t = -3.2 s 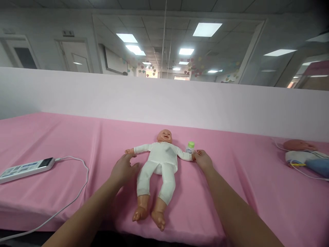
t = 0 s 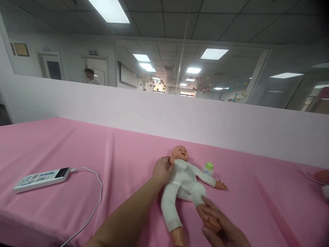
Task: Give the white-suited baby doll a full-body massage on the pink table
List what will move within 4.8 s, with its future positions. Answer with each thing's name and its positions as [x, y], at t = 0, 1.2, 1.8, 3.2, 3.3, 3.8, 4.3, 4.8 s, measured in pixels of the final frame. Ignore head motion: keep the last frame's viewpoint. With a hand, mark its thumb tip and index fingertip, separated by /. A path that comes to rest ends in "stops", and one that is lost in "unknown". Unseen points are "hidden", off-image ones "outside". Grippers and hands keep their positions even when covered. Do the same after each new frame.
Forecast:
left hand: [172, 165]/[172, 160] [166, 158]/[165, 159] [177, 168]/[178, 163] [177, 168]/[178, 162] [177, 168]/[178, 162] [165, 156]/[164, 157] unknown
right hand: [201, 218]/[198, 201] outside/[203, 230] [194, 178]/[193, 172] [199, 185]/[198, 177] [198, 184]/[197, 176] [204, 202]/[201, 192] outside/[202, 236] [199, 201]/[196, 189]

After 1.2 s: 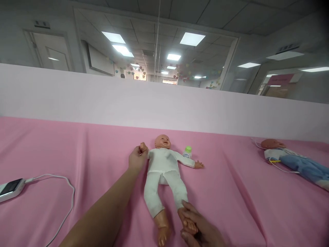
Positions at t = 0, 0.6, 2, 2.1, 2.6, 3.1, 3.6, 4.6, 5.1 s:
left hand: [147, 150]/[146, 151] [158, 158]/[159, 153] [159, 158]/[159, 152] [159, 158]/[159, 152] [146, 148]/[146, 149] unknown
right hand: [184, 226]/[182, 209] [172, 165]/[173, 160] [177, 171]/[177, 164] [176, 170]/[176, 163] [181, 185]/[180, 176] [186, 233]/[181, 213] [178, 185]/[175, 175] [187, 230]/[181, 211] [177, 184]/[175, 173]

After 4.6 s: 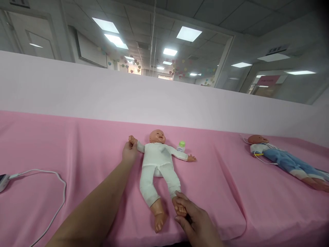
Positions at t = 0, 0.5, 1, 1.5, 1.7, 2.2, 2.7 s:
left hand: [136, 142]/[136, 143] [154, 154]/[158, 151] [145, 146]/[144, 145] [137, 142]/[136, 143] [149, 149]/[148, 145] [153, 154]/[155, 148] unknown
right hand: [178, 216]/[173, 200] [170, 176]/[168, 166] [178, 194]/[176, 179] [177, 215]/[173, 201] [177, 190]/[174, 179] [168, 173]/[165, 164] [182, 210]/[179, 195]

